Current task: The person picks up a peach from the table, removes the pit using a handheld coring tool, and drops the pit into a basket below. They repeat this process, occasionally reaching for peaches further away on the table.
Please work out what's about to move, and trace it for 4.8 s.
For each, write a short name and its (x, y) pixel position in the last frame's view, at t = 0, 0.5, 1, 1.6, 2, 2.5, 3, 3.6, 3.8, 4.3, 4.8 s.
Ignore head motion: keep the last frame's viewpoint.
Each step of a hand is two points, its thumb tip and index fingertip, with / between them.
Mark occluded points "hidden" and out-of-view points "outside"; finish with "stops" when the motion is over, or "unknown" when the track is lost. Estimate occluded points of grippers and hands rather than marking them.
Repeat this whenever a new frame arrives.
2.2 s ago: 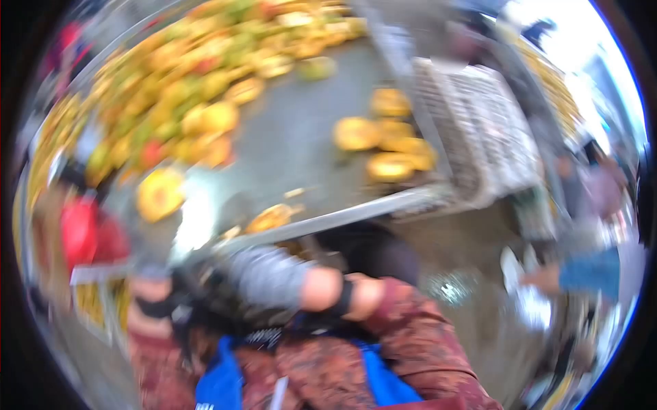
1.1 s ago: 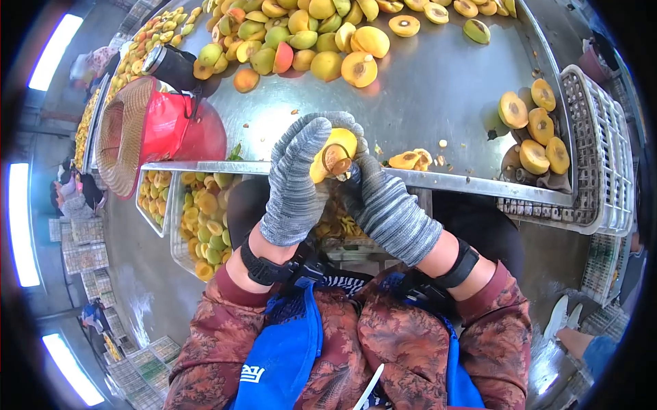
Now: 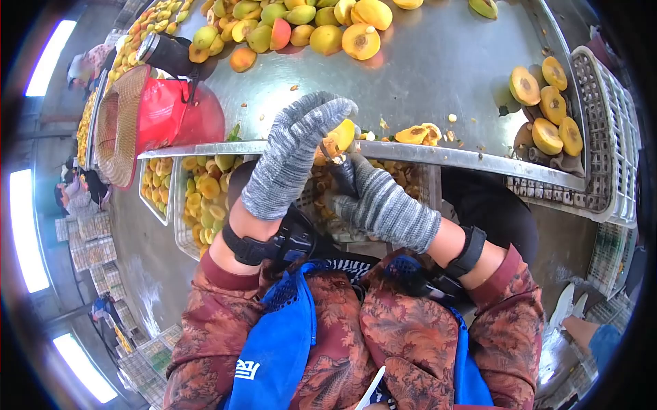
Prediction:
black-handled coring tool: (344, 176) (340, 186) (338, 194) (332, 194) (334, 198) (339, 199) (351, 193) (364, 143) (361, 144) (356, 165) (351, 176)
yellow peach half: (335, 140) (326, 149) (330, 159) (302, 143) (248, 144) hidden hidden hidden hidden hidden hidden
yellow peach half: (361, 41) (361, 41) (361, 41) (361, 41) (361, 41) (361, 41) (381, 59) (332, 118) (334, 120) (340, 135) (338, 142)
peach pit: (331, 150) (326, 161) (319, 169) (314, 176) (314, 196) hidden hidden hidden hidden hidden hidden
peach pit: (362, 42) (362, 42) (362, 42) (362, 42) (362, 42) (362, 42) (357, 64) (343, 117) (343, 119) (345, 137) (339, 148)
left hand: (340, 121)/(351, 106) (346, 130)/(355, 130) (359, 135)/(361, 140) (278, 104)/(319, 106) (228, 121)/(245, 112) (275, 70)/(257, 42) (382, 57)/(378, 37) (298, 80)/(338, 80) (299, 83)/(336, 83) (325, 97)/(347, 100) (331, 99)/(347, 110)
right hand: (331, 198)/(340, 157) (326, 211)/(336, 171) (328, 221)/(332, 227) (326, 205)/(318, 170) (346, 197)/(343, 185) (363, 200)/(358, 188) (372, 194)/(370, 184) (349, 157)/(363, 111) (359, 165)/(364, 101) (348, 180)/(352, 127) (338, 199)/(351, 150)

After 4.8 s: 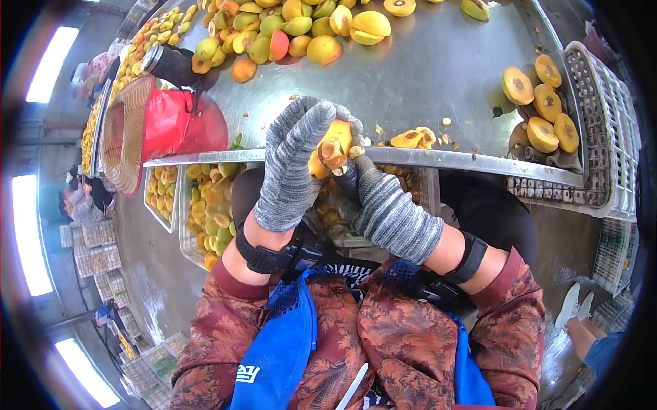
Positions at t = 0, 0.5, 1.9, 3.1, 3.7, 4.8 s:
black-handled coring tool: (347, 180) (344, 190) (350, 200) (354, 145) (345, 167) (337, 193)
yellow peach half: (332, 148) (330, 160) (208, 175) hidden hidden hidden
yellow peach half: (324, 50) (324, 50) (324, 50) (307, 106) (321, 140) (329, 155)
peach pit: (332, 153) (329, 167) hidden hidden hidden hidden
peach pit: hidden hidden hidden (307, 106) (327, 140) (327, 169)
left hand: (321, 107)/(338, 117) (337, 130)/(343, 130) (214, 157)/(208, 149) (277, 79)/(316, 74) (297, 113)/(324, 102) (344, 137)/(356, 140)
right hand: (335, 203)/(347, 156) (331, 219)/(340, 167) (368, 199)/(366, 190) (336, 170)/(355, 138) (340, 185)/(345, 149) (320, 215)/(331, 165)

